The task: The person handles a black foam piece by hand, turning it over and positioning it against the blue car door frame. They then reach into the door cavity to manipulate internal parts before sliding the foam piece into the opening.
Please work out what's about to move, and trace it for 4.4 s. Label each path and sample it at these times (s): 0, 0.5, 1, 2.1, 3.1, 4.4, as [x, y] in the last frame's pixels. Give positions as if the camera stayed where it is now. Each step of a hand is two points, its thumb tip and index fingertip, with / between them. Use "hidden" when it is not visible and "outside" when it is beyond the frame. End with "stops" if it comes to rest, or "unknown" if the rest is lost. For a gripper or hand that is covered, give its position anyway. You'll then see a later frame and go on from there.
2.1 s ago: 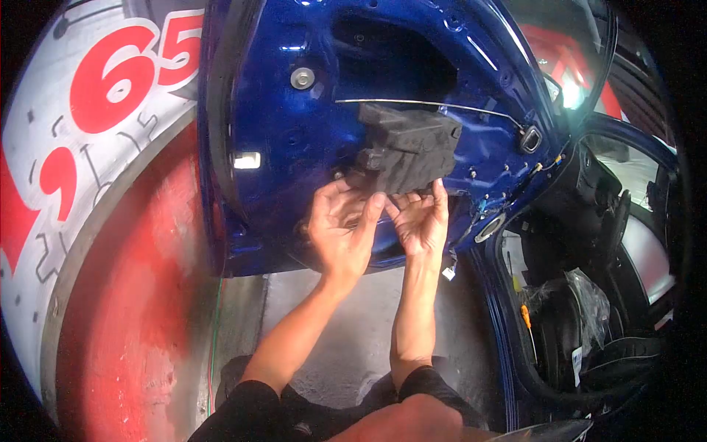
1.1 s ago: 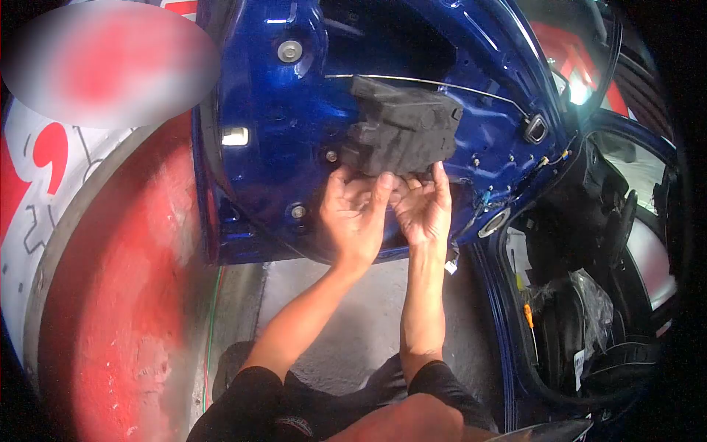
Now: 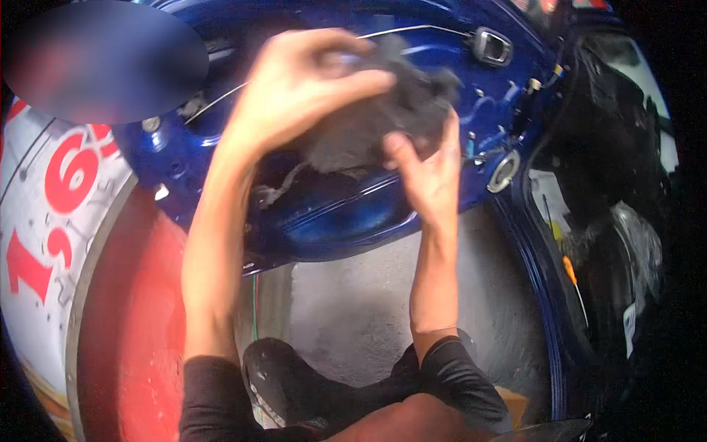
black foam block: [381, 116] [407, 102] [388, 100] [338, 102] [367, 102] [338, 117]
left hand: [379, 81]/[362, 54] [281, 90]/[284, 76] [314, 109]/[300, 92] [341, 123]/[292, 88] [282, 100]/[282, 92] [289, 106]/[284, 97]
right hand: [388, 134]/[424, 93] [440, 121]/[414, 113] [422, 117]/[396, 111] [364, 144]/[337, 73] [372, 141]/[365, 74] [353, 137]/[332, 93]

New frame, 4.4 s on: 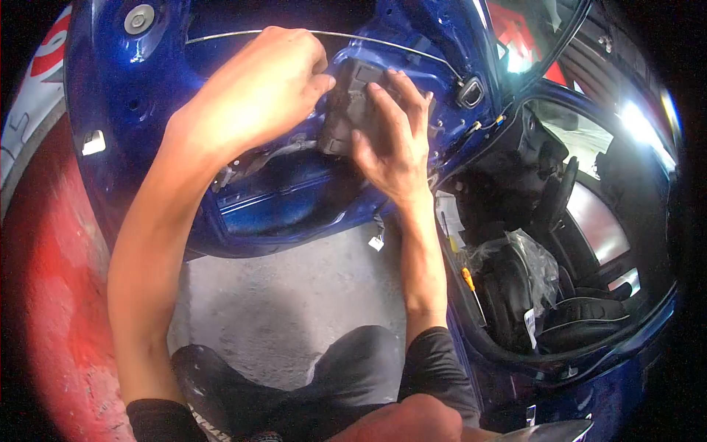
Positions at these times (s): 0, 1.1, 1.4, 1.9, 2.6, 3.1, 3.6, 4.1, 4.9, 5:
black foam block: [356, 113] [379, 114] [362, 108] [351, 93] [358, 98] [359, 99] [367, 101] [370, 97] stops
left hand: [324, 81]/[313, 67] [378, 123]/[354, 92] [372, 120]/[347, 77] [361, 113]/[328, 75] [369, 116]/[336, 81] [371, 110]/[334, 94] [382, 113]/[342, 92] [366, 110]/[324, 64] [354, 110]/[308, 62] [351, 110]/[304, 60]
right hand: [356, 136]/[370, 88] [350, 220]/[349, 210] [386, 172]/[373, 171] [382, 152]/[361, 157] [363, 152]/[347, 160] [346, 155]/[337, 147] [336, 150]/[322, 143] [375, 152]/[337, 162] [407, 168]/[384, 144] [405, 167]/[381, 141]

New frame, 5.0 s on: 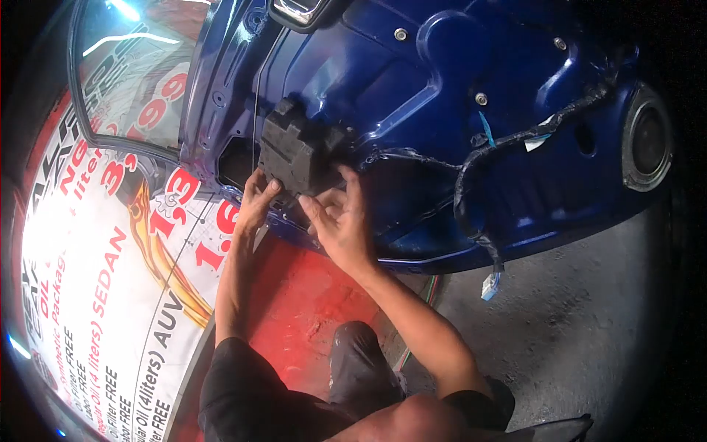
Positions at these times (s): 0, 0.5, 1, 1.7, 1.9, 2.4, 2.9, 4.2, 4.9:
black foam block: [296, 148] [294, 161] [288, 168] [297, 153] [294, 154] [275, 168] [276, 167] [268, 160] [296, 179]
left hand: [278, 183]/[278, 162] [277, 187]/[281, 165] [276, 191]/[279, 162] [276, 184]/[281, 164] [275, 185]/[278, 163] [266, 189]/[270, 165] [269, 189]/[267, 168] [265, 188]/[245, 167] [292, 225]/[268, 215]
right hand: [303, 200]/[331, 167] [297, 206]/[323, 174] [286, 216]/[312, 183] [317, 164]/[337, 135] [310, 155]/[320, 128] [290, 146]/[303, 134] [284, 149]/[299, 134] [294, 209]/[319, 164] [323, 195]/[322, 157]

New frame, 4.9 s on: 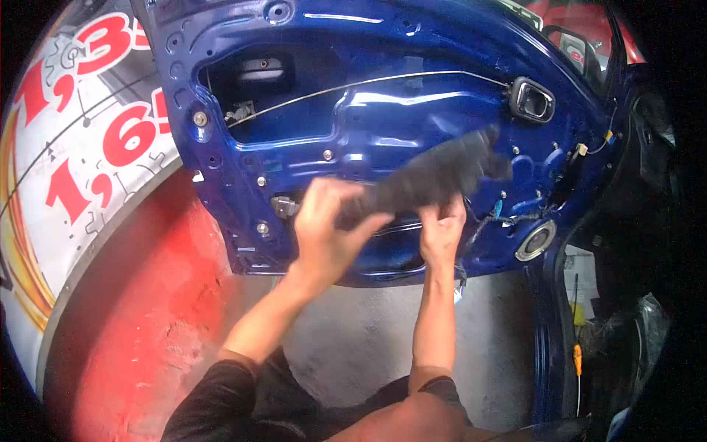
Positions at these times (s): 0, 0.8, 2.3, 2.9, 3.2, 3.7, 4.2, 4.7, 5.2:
black foam block: [433, 177] [394, 150] [352, 160] [345, 165] [376, 177] [391, 182] [393, 195] [417, 203] [406, 208]
left hand: [383, 214]/[361, 188] [347, 204]/[342, 178] [303, 196]/[302, 177] [304, 210]/[301, 192] [313, 233]/[319, 224] [338, 247]/[338, 234] [349, 269]/[343, 252] [358, 272]/[352, 259] [370, 274]/[367, 259]
right hand: [417, 198]/[438, 169] [400, 191]/[412, 171] [371, 208]/[378, 191] [373, 214]/[376, 195] [394, 214]/[394, 180] [391, 220]/[387, 193] [389, 233]/[384, 204] [402, 231]/[398, 211] [390, 236]/[373, 216]

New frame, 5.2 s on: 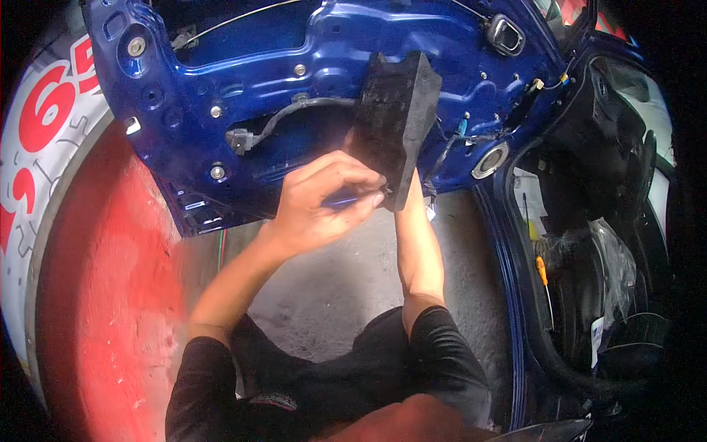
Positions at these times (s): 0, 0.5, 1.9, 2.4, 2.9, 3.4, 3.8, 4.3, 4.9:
black foam block: [398, 124] [388, 123] [185, 19] [228, 21] [361, 91] [364, 106] [370, 114] [372, 109] [363, 110]
left hand: [375, 198]/[374, 181] [362, 194]/[366, 179] [168, 102]/[153, 94] [207, 99]/[196, 86] [291, 122]/[277, 96] [289, 124]/[282, 99] [291, 123]/[281, 98] [293, 122]/[280, 96] [287, 125]/[276, 101]
right hand: [377, 156]/[347, 137] [372, 145]/[353, 129] [416, 114]/[426, 95] [398, 112]/[403, 94] [412, 113]/[434, 84] [426, 128]/[424, 99] [428, 136]/[426, 106] [430, 138]/[434, 110] [423, 124]/[423, 113]

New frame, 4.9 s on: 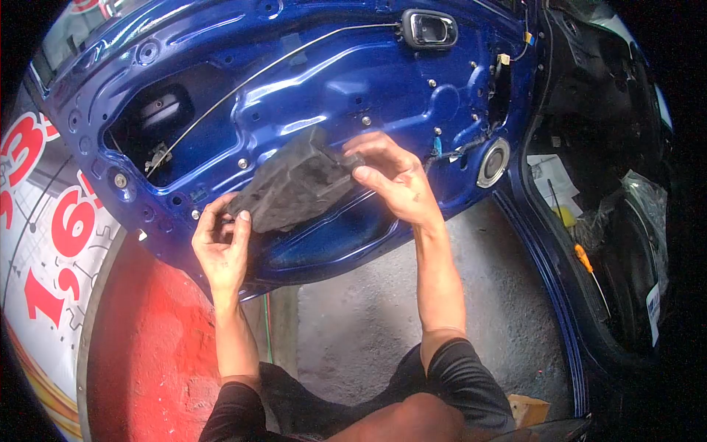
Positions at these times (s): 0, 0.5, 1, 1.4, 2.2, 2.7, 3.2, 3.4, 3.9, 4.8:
black foam block: [298, 182] [305, 219] [309, 226] [301, 215] [316, 207] [312, 216] [310, 220] [312, 217] [315, 214] [309, 200]
left hand: [245, 214]/[232, 196] [253, 235]/[249, 221] [257, 236]/[254, 221] [251, 227]/[245, 211] [265, 222]/[259, 208] [265, 224]/[261, 210] [266, 226]/[263, 214] [266, 227]/[262, 215] [270, 225]/[265, 213] [262, 217]/[251, 199]
right hand: [356, 174]/[354, 162] [373, 216]/[371, 200] [363, 199]/[363, 200] [364, 201]/[363, 195] [374, 189]/[374, 188] [366, 196]/[366, 195] [363, 202]/[365, 202] [364, 202]/[365, 197] [370, 203]/[371, 196] [377, 184]/[373, 170]

